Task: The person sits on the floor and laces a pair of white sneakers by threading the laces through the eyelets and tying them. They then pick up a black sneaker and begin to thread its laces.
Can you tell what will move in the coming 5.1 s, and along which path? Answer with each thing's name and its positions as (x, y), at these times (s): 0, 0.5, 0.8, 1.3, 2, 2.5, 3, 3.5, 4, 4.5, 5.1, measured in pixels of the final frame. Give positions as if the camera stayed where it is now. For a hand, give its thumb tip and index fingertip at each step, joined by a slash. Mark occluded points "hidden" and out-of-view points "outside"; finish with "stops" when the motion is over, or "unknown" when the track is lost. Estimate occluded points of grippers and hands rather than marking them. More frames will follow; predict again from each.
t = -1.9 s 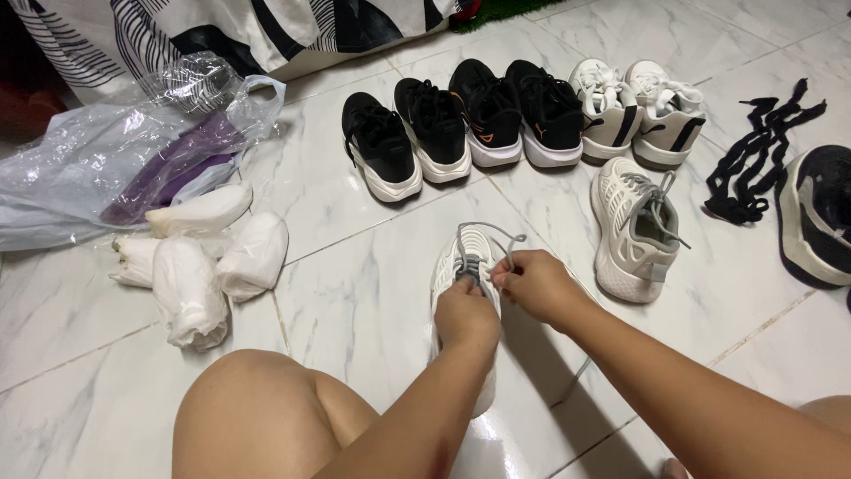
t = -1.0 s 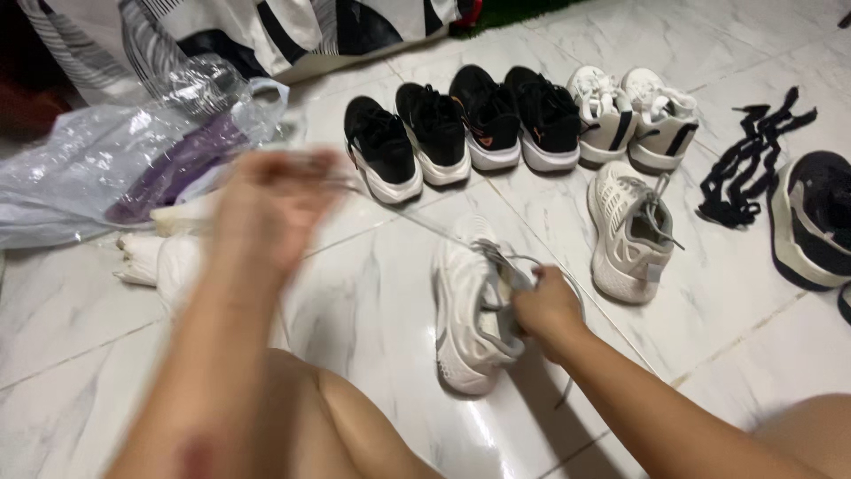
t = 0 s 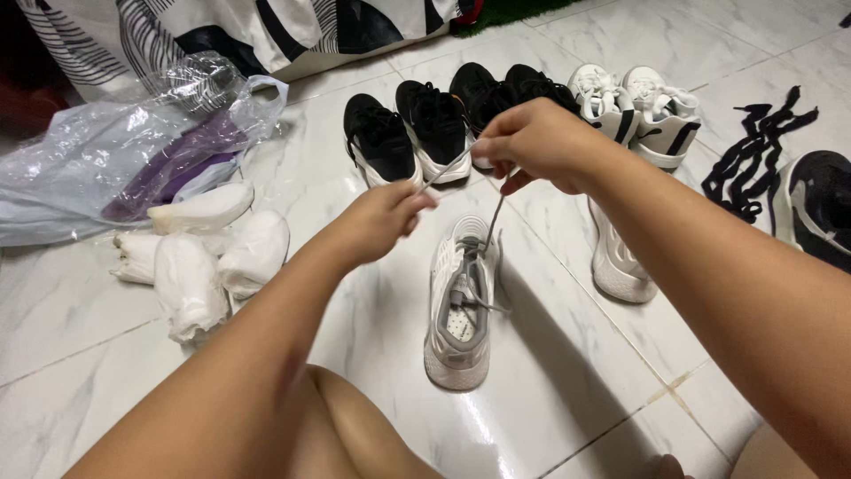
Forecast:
grey shoelace: (485, 242) (471, 246) (463, 236) (476, 237) (476, 239) (468, 246) (487, 245) (496, 240) (483, 248) (481, 242) (477, 238)
left hand: (430, 200)/(436, 204) (415, 244)/(423, 251) (445, 237)/(448, 236) (468, 247)/(458, 254) (470, 244)/(465, 254) (448, 272)/(445, 257) (443, 267)/(429, 242) (469, 268)/(472, 281) (454, 175)/(464, 199) (428, 290)/(430, 301) (466, 252)/(455, 262)
right hand: (478, 147)/(481, 159) (475, 215)/(479, 201) (478, 266)/(482, 262) (484, 266)/(480, 252) (479, 258)/(480, 250) (496, 262)/(486, 256) (827, 175)/(796, 178) (750, 108)/(739, 111) (568, 200)/(555, 213) (528, 156)/(516, 163) (477, 287)/(474, 276)

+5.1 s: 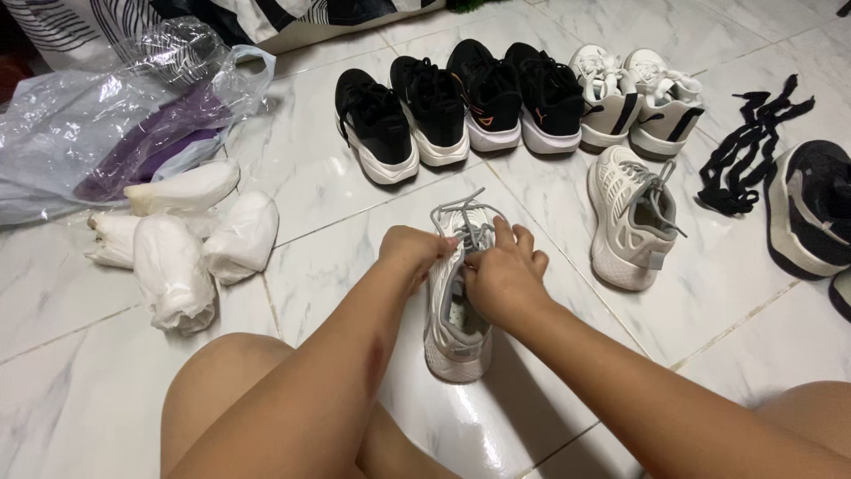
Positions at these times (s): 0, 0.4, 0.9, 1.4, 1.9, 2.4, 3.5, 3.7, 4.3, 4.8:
grey shoelace: (468, 226) (465, 228) (461, 229) (470, 238) (498, 239) (504, 217) (496, 234) (495, 238) (498, 233) (489, 237)
left hand: (456, 240)/(444, 250) (453, 248)/(432, 256) (457, 266)/(451, 264) (438, 267)/(407, 230) (482, 230)/(471, 231) (499, 238)/(494, 229) (484, 264)/(481, 261) (463, 285)/(455, 286) (493, 244)/(486, 239) (470, 255)/(470, 253)
right hand: (468, 277)/(464, 265) (459, 262)/(463, 251) (459, 256)/(464, 254) (644, 198)/(638, 186) (658, 254)/(669, 276) (536, 175)/(535, 185) (583, 162)/(546, 212) (591, 172)/(546, 215) (555, 186)/(515, 206) (504, 237)/(501, 253)

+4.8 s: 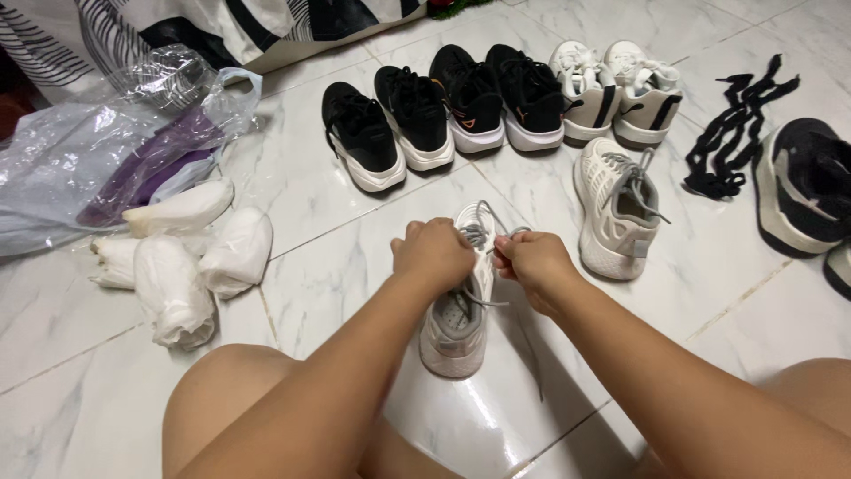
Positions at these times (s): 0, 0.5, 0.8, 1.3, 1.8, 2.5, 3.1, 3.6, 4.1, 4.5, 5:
left hand: (462, 255)/(463, 254) (466, 267)/(472, 262) (466, 263)/(468, 257) (432, 279)/(431, 277) (514, 169)/(523, 167) (459, 251)/(459, 248) (457, 215)/(461, 217) (479, 257)/(457, 249) (468, 264)/(475, 258) stops
right hand: (496, 236)/(494, 252) (491, 243)/(489, 259) (476, 255)/(479, 248) (491, 267)/(508, 235) (484, 279)/(502, 287) (550, 176)/(531, 175) (574, 143)/(556, 152) (551, 150)/(536, 183) (505, 248)/(505, 242) (490, 251)/(491, 244) (495, 251)/(499, 243)

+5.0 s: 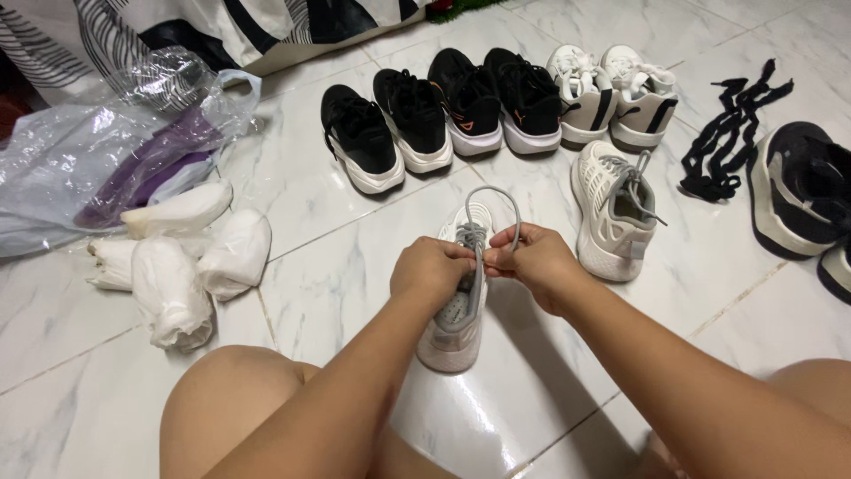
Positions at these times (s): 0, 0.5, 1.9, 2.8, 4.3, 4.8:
white sneaker with grey trim: (456, 290) (455, 287) (486, 278) stops
grey shoelace: (475, 232) (475, 226) (476, 243) (494, 231) (482, 227) (479, 228)
left hand: (472, 266)/(472, 262) (472, 266)/(472, 262) (363, 243)/(377, 246) (488, 233)/(487, 244) (481, 259)/(465, 225) (467, 245)/(466, 253)
right hand: (491, 251)/(495, 243) (490, 258)/(495, 248) (518, 255)/(510, 244) (481, 144)/(466, 157) (487, 256)/(492, 247) (484, 260)/(489, 249)

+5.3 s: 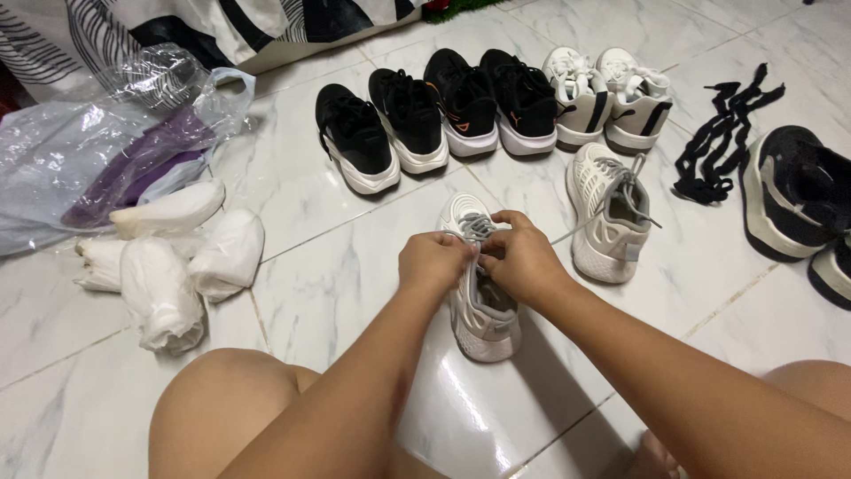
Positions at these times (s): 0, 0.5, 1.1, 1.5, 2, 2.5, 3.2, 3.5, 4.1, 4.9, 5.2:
grey shoelace: (476, 229) (476, 231) (474, 227) (465, 232) (476, 240) (499, 239) (490, 236) (479, 237) (488, 227) stops
left hand: (476, 247)/(467, 255) (467, 243)/(449, 256) (475, 246)/(462, 256) (465, 270)/(449, 247) (454, 271)/(429, 249) (485, 218)/(492, 248) (493, 254)/(492, 258) (481, 241)/(486, 251) (468, 221)/(477, 240) (473, 225)/(485, 238) (473, 237)/(486, 242)
right hand: (484, 264)/(484, 253) (483, 264)/(482, 253) (487, 258)/(484, 248) (490, 244)/(491, 239) (560, 236)/(554, 236) (590, 165)/(584, 166) (535, 234)/(529, 233) (596, 180)/(559, 170) (552, 176)/(539, 172) (495, 241)/(501, 236) (491, 246)/(494, 241)

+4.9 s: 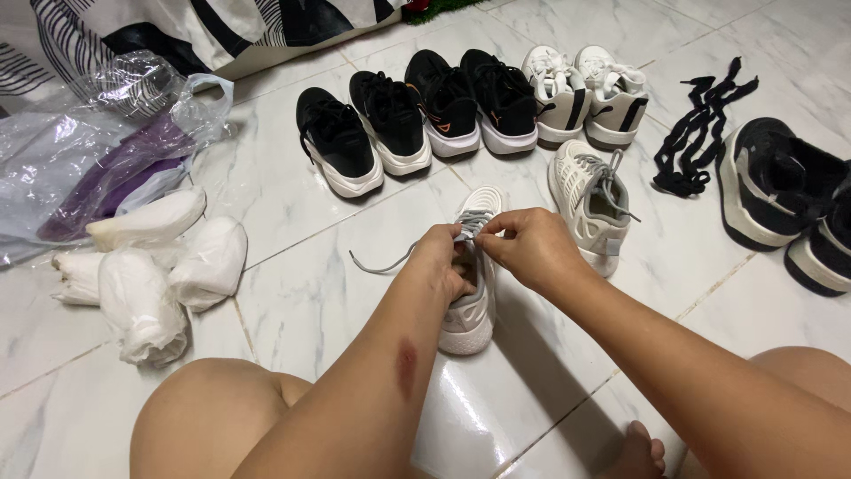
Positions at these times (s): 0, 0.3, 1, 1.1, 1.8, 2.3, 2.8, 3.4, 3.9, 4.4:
grey shoelace: (469, 229) (468, 233) (468, 242) (469, 241) (458, 246) (465, 240) (475, 237) (482, 240) stops
left hand: (457, 225)/(470, 238) (457, 237)/(470, 242) (463, 241)/(458, 240) (460, 239)/(455, 242) (385, 258)/(384, 279) (367, 111)/(385, 115) (454, 249)/(459, 230) (463, 249)/(470, 241) (470, 251)/(471, 228) (476, 252)/(471, 231)
right hand: (478, 240)/(483, 235) (474, 246)/(477, 240) (473, 250)/(473, 242) (471, 254)/(474, 244) (473, 273)/(478, 245) (479, 264)/(487, 252) (479, 264)/(489, 245) (480, 263)/(494, 238) (483, 263)/(497, 238) (496, 268)/(506, 246)

